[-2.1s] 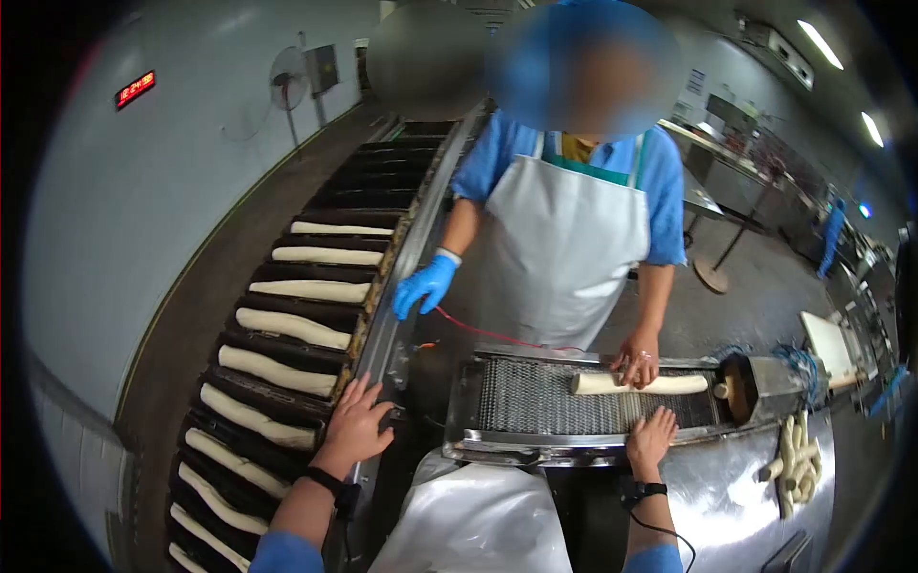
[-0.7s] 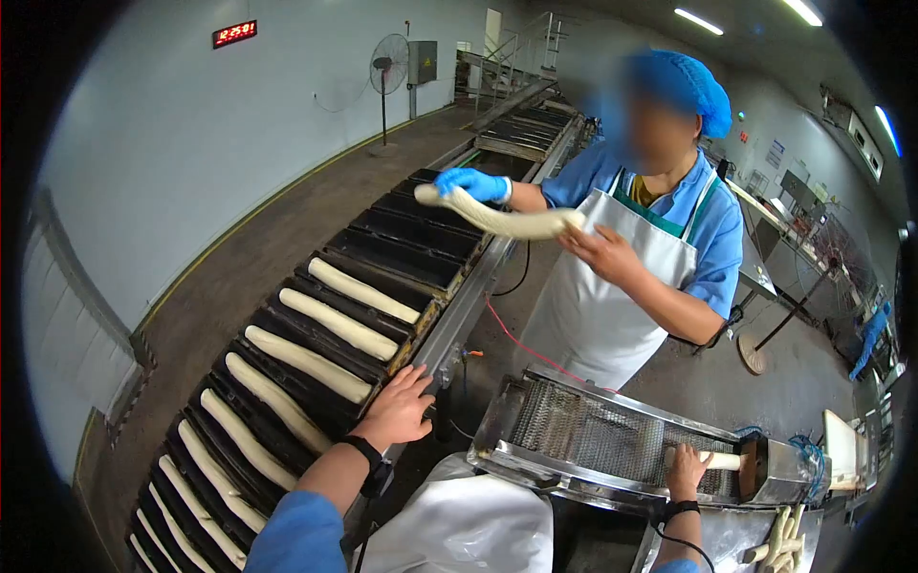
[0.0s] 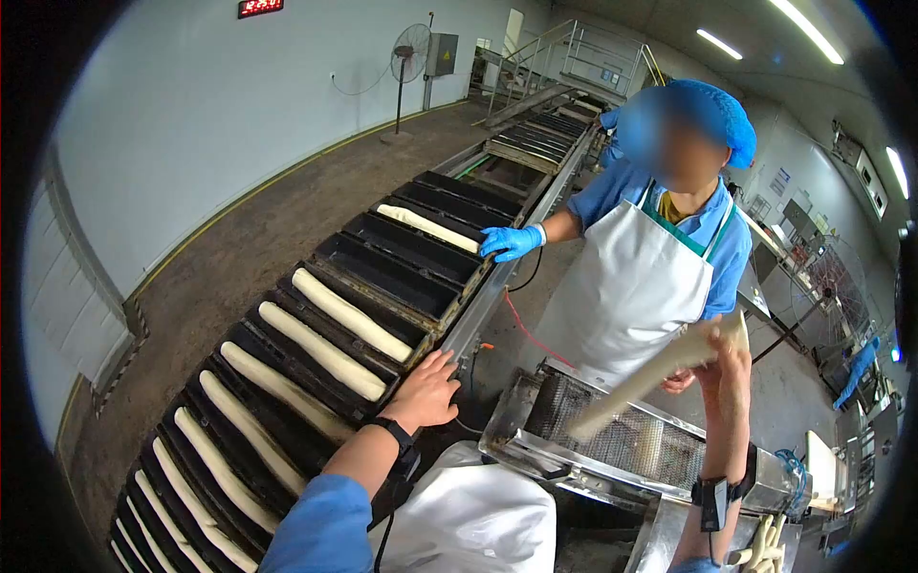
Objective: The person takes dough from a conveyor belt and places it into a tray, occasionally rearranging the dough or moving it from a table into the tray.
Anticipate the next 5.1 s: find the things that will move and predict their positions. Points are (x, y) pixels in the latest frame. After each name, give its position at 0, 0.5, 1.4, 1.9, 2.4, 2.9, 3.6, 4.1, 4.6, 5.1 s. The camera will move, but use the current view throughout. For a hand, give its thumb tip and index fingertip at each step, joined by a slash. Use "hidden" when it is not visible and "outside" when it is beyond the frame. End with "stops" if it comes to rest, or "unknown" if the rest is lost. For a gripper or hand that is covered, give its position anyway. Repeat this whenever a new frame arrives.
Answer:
long dough log: (656, 372) (355, 319) stops
long dough log: hidden hidden hidden hidden hidden (726, 471) (723, 473) (696, 441) (338, 340) (338, 340)
left hand: (454, 407)/(454, 384) (454, 408)/(454, 386) (405, 382)/(403, 356) (407, 335)/(383, 308) (399, 315)/(380, 334) (399, 306)/(377, 329) (385, 335)/(367, 364) (381, 362)/(366, 388) (369, 383)/(356, 406) (361, 387)/(355, 404)
right hand: (714, 336)/(711, 326) (618, 430)/(627, 394) (667, 533)/(688, 536) (679, 503)/(699, 507) (693, 489)/(707, 489) (704, 492)/(721, 487) (706, 476)/(706, 476) (707, 439)/(720, 427) (576, 414)/(567, 354) (644, 518)/(674, 500)

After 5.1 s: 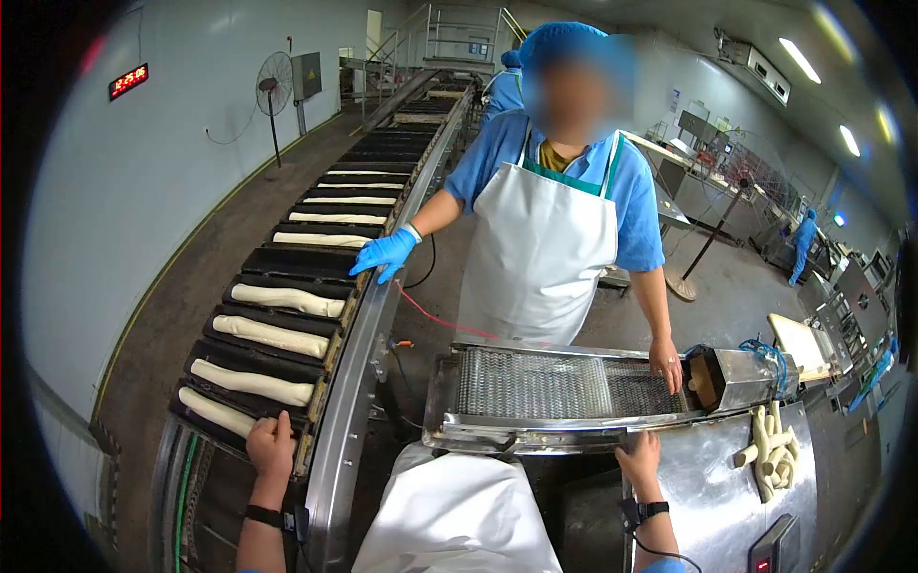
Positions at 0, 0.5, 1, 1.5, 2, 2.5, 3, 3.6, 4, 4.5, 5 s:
long dough log: (251, 382) (241, 390) (243, 403) (243, 403) (243, 403) (243, 403) (243, 403) hidden hidden hidden hidden
long dough log: hidden hidden hidden hidden hidden (679, 368) (679, 368) (666, 370) (655, 372) (646, 385) (682, 516)
left hand: (287, 417)/(289, 435) (318, 419)/(300, 393) (376, 419)/(380, 402) (376, 385)/(375, 367) stops
right hand: (618, 454)/(643, 427) (621, 468)/(659, 438) (618, 451)/(656, 424) (618, 452)/(658, 423) (619, 449)/(657, 422) (615, 445)/(655, 424) (636, 418)/(665, 416) (642, 404)/(657, 378) (616, 390)/(615, 381) (624, 428)/(629, 414) (708, 572)/(709, 562)

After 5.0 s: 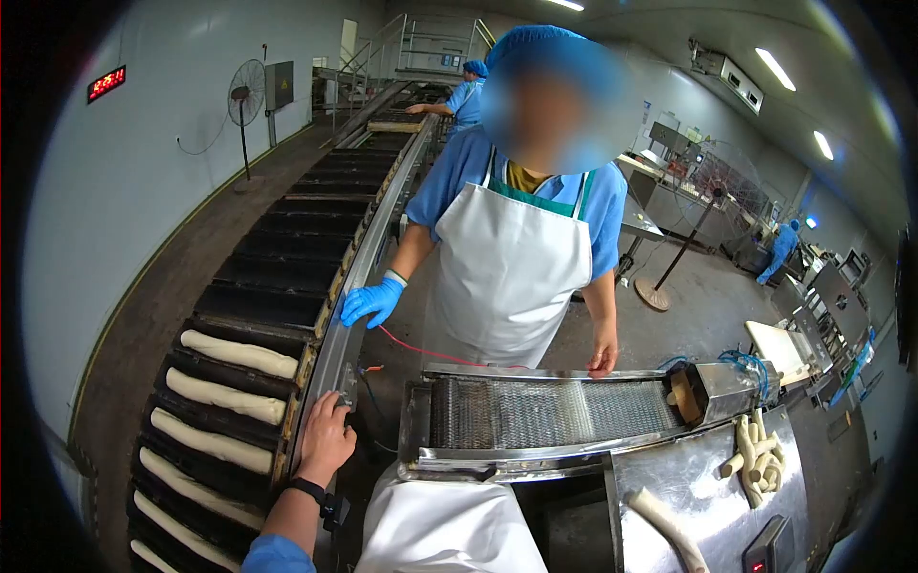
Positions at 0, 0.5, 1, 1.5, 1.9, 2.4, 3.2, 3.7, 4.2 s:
long dough log: (671, 530) (672, 498) (589, 446) (236, 403) stops
left hand: (347, 428)/(345, 410) (348, 430)/(346, 413) (348, 430)/(345, 411) (362, 432)/(359, 413) (373, 450)/(370, 430) (272, 470)/(249, 450) (286, 382)/(274, 354) (295, 366)/(282, 340) (280, 379)/(266, 360)
right hand: outside/(702, 569) (652, 509)/(675, 487) (583, 469)/(567, 451) (432, 458)/(409, 427) (530, 487)/(519, 475) (552, 488)/(545, 481) (625, 429)/(644, 413) (634, 420)/(641, 398) (612, 423)/(612, 414)

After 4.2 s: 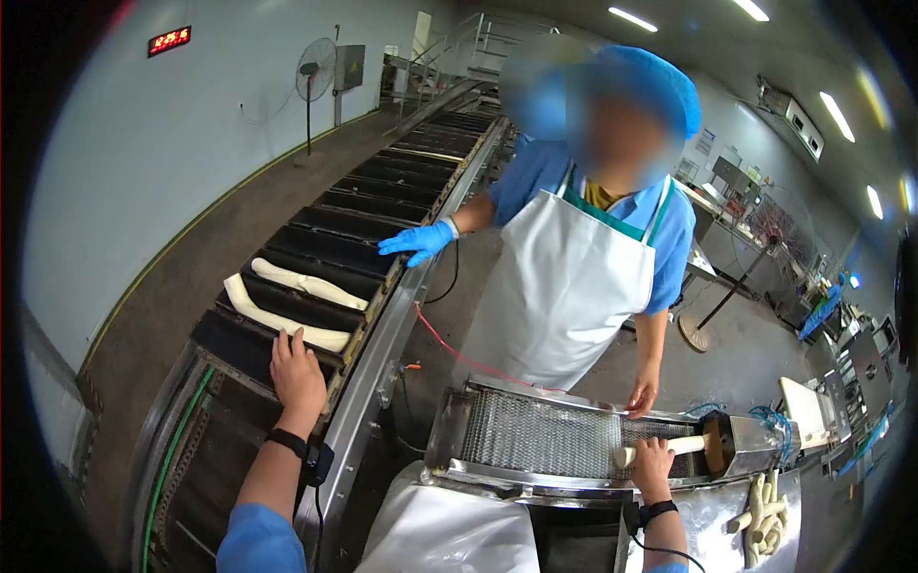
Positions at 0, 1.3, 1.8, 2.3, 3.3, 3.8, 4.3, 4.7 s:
long dough log: (280, 322) (280, 322) (280, 322) (280, 322) (215, 449) (230, 443) (215, 440) (215, 440)
long dough log: (674, 447) (222, 361) (233, 381) (212, 424) (162, 461) (162, 461) (205, 484) (182, 531)
left hand: (307, 355)/(296, 332) (289, 383)/(273, 351) (298, 397)/(285, 394) (265, 439)/(235, 412) (197, 426)/(170, 390) (195, 396)/(188, 407) (173, 439)/(182, 436) (263, 451)/(240, 423)
right hand: (636, 460)/(639, 451) (561, 461)/(562, 451) (631, 531)/(654, 517) (638, 532)/(654, 519) (644, 524)/(662, 508) (661, 484)/(680, 475) (664, 473)/(682, 457) (654, 483)/(670, 474)

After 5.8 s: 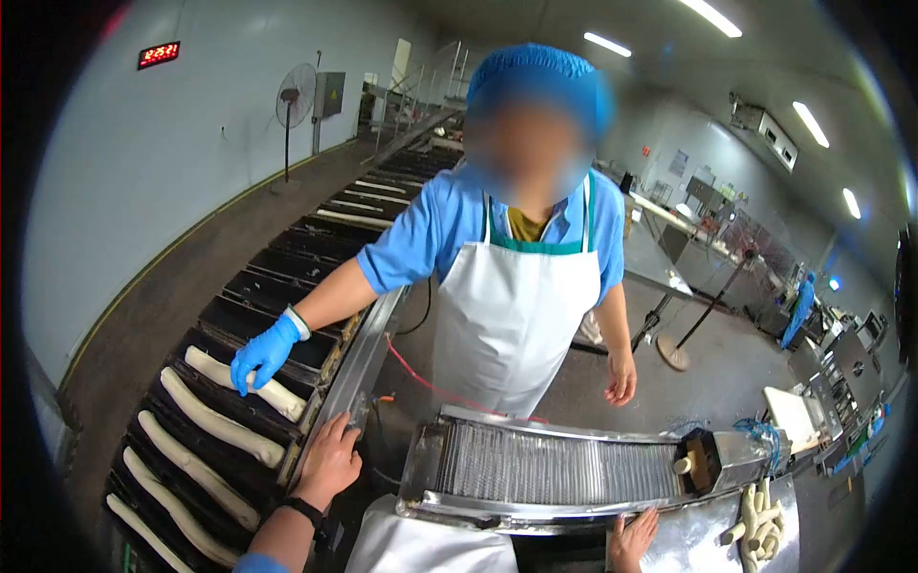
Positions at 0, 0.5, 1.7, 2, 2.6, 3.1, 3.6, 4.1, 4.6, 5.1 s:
long dough log: hidden hidden hidden hidden (674, 467) (674, 467) (654, 462) (632, 487) (275, 394) (208, 434)
left hand: (353, 457)/(354, 435) (348, 445)/(350, 422) (344, 430)/(346, 409) (345, 435)/(348, 413) (219, 521)/(196, 490) (226, 499)/(198, 472) (233, 472)/(218, 449) (248, 435)/(234, 413) (247, 444)/(220, 413) (248, 451)/(225, 422)
right hand: (619, 517)/(654, 510) (628, 504)/(656, 503) (599, 488)/(624, 464) (576, 481)/(598, 452) (592, 489)/(611, 464) (609, 487)/(630, 460) (616, 477)/(626, 451) (597, 483)/(603, 469) (410, 402)/(392, 359) (592, 475)/(582, 471)

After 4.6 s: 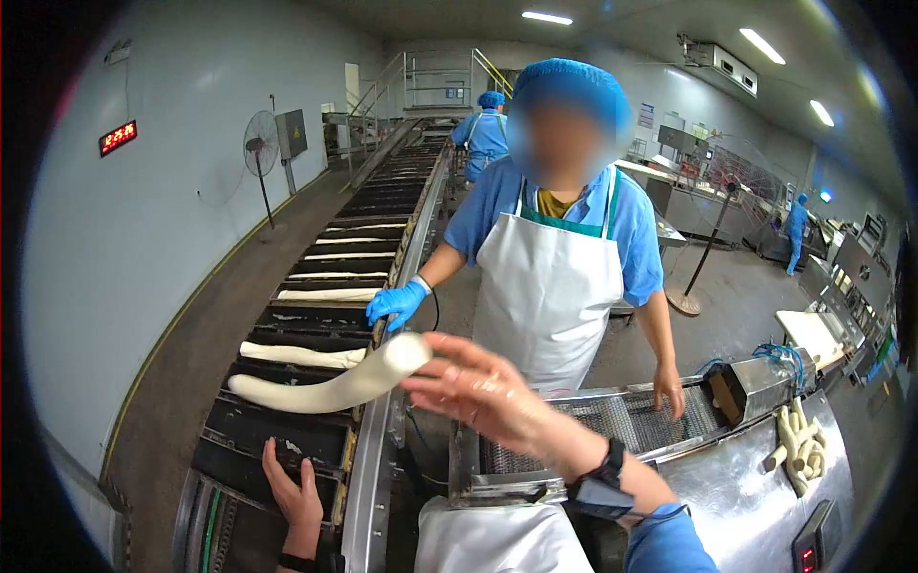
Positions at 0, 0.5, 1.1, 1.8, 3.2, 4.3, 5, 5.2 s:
long dough log: (330, 393) (269, 454) stops
long dough log: hidden hidden hidden hidden (710, 397) outside outside outside
left hand: (302, 464)/(271, 441) (305, 469)/(277, 448) (308, 474)/(283, 453) (299, 478)/(278, 460) (267, 524)/(251, 513) outside outside outside
right hand: (448, 368)/(423, 342) (626, 422)/(616, 421) (596, 449)/(585, 445) (494, 425)/(473, 413) (697, 414)/(700, 393) outside (638, 467)/(646, 448) (677, 452)/(687, 434)

